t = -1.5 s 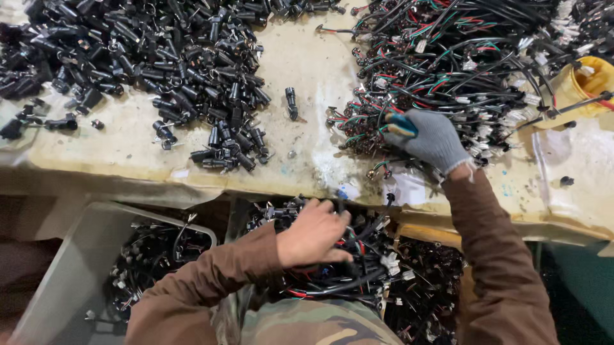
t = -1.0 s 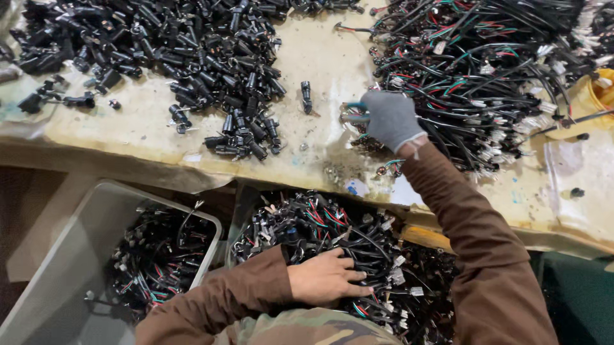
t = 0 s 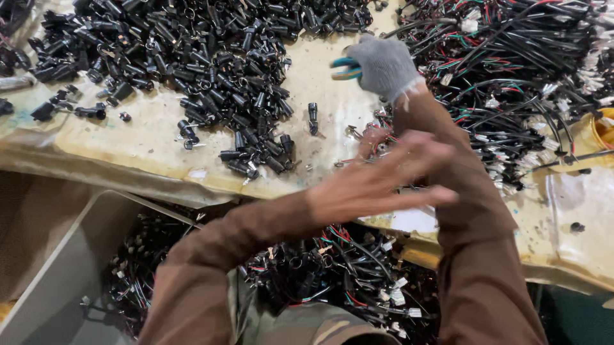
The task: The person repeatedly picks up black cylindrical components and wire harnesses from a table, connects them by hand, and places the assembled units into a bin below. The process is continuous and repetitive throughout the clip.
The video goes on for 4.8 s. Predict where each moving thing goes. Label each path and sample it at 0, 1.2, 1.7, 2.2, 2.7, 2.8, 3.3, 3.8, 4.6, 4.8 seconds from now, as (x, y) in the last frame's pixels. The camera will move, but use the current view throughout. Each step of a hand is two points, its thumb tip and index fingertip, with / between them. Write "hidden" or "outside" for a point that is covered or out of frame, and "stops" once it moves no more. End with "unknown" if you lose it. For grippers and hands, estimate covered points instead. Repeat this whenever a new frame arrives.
blue and yellow handled pliers: (346, 69) (354, 200) (346, 200) (356, 199) (374, 231) (372, 215) (435, 231) (433, 202) (375, 179) (327, 184)
black cylindrical lock barrel: hidden hidden hidden (332, 172) (343, 238) (335, 219) (354, 277) (363, 249) hidden hidden
black wire harness: hidden hidden hidden hidden hidden (362, 246) (341, 211) (348, 196) hidden hidden
left hand: (395, 191)/(429, 193) (313, 126)/(314, 98) (316, 150)/(326, 148) (334, 176)/(342, 166) (349, 253)/(347, 236) (346, 243)/(344, 226) (365, 290)/(362, 269) (367, 267)/(364, 248) (312, 164)/(317, 154) (314, 161)/(317, 150)
right hand: (365, 72)/(362, 65) (350, 206)/(360, 190) (352, 211)/(351, 190) (351, 205)/(361, 193) (348, 239)/(349, 222) (337, 221)/(345, 209) (441, 239)/(411, 254) (420, 211)/(404, 225) (356, 161)/(360, 147) (324, 191)/(330, 174)

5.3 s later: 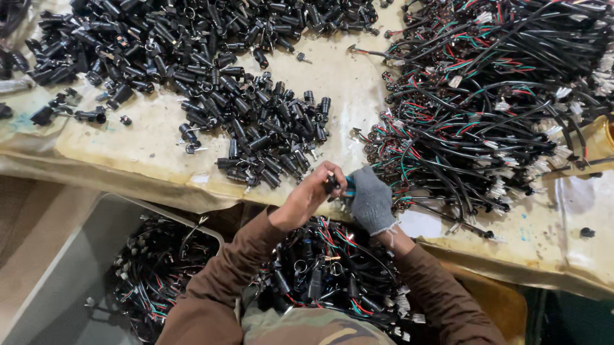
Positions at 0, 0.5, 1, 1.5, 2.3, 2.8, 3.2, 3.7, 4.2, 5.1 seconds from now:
blue and yellow handled pliers: (348, 187) (393, 231) (404, 240) (473, 261) (405, 202) (467, 105) (327, 189) (333, 169) (422, 208) (440, 259)
black cylindrical lock barrel: (331, 182) (342, 225) (341, 243) (364, 280) hidden hidden hidden hidden hidden hidden
black wire harness: hidden (377, 177) (365, 203) (382, 225) (366, 259) hidden hidden hidden hidden hidden
black cylindrical lock barrel: (324, 105) (324, 105) (324, 105) (324, 105) (324, 105) (320, 114) (316, 120) (316, 207) (328, 216) (352, 271)
black wire harness: hidden hidden hidden hidden hidden hidden (371, 152) (375, 144) (400, 152) (369, 214)
left hand: (322, 171)/(336, 181) (352, 236)/(352, 222) (352, 254)/(352, 239) (372, 298)/(382, 268) (309, 300)/(347, 285) (339, 105)/(332, 96) (319, 128)/(318, 102) (311, 195)/(315, 202) (341, 229)/(345, 212) (366, 285)/(365, 267)
right hand: (346, 188)/(352, 181) (364, 240)/(373, 221) (379, 236)/(382, 236) (479, 295)/(429, 291) (405, 194)/(401, 186) (425, 110)/(426, 119) (320, 195)/(331, 185) (338, 176)/(340, 168) (360, 199)/(369, 190) (428, 274)/(400, 270)

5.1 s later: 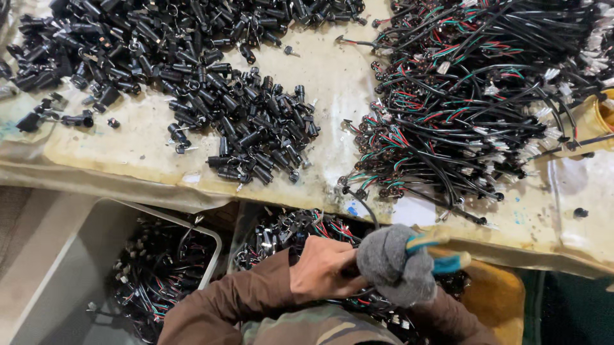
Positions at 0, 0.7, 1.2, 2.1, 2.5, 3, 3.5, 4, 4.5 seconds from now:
blue and yellow handled pliers: (437, 253) (408, 121) (407, 133) (328, 175) (316, 180) (387, 215) (430, 232) (437, 267) (392, 144)
black wire harness: (366, 208) (360, 250) (360, 245) hidden hidden hidden hidden hidden hidden
black cylindrical lock barrel: hidden hidden hidden (280, 182) (317, 208) (322, 218) (337, 230) (349, 259) hidden
black wire harness: hidden hidden hidden (347, 146) (338, 139) (341, 186) (334, 190) (354, 206) (357, 267)
left hand: (365, 280)/(363, 262) (327, 229)/(347, 211) (314, 103)/(309, 91) (272, 179)/(284, 179) (327, 213)/(328, 200) (337, 231)/(336, 215) (347, 244)/(339, 228) (360, 271)/(360, 250) (312, 306)/(344, 285)
right hand: (426, 269)/(398, 265) (401, 124)/(416, 122) (393, 138)/(410, 133) (330, 178)/(330, 169) (320, 195)/(321, 183) (346, 212)/(354, 204) (376, 224)/(386, 224) (420, 268)/(401, 269) (379, 142)/(403, 149)

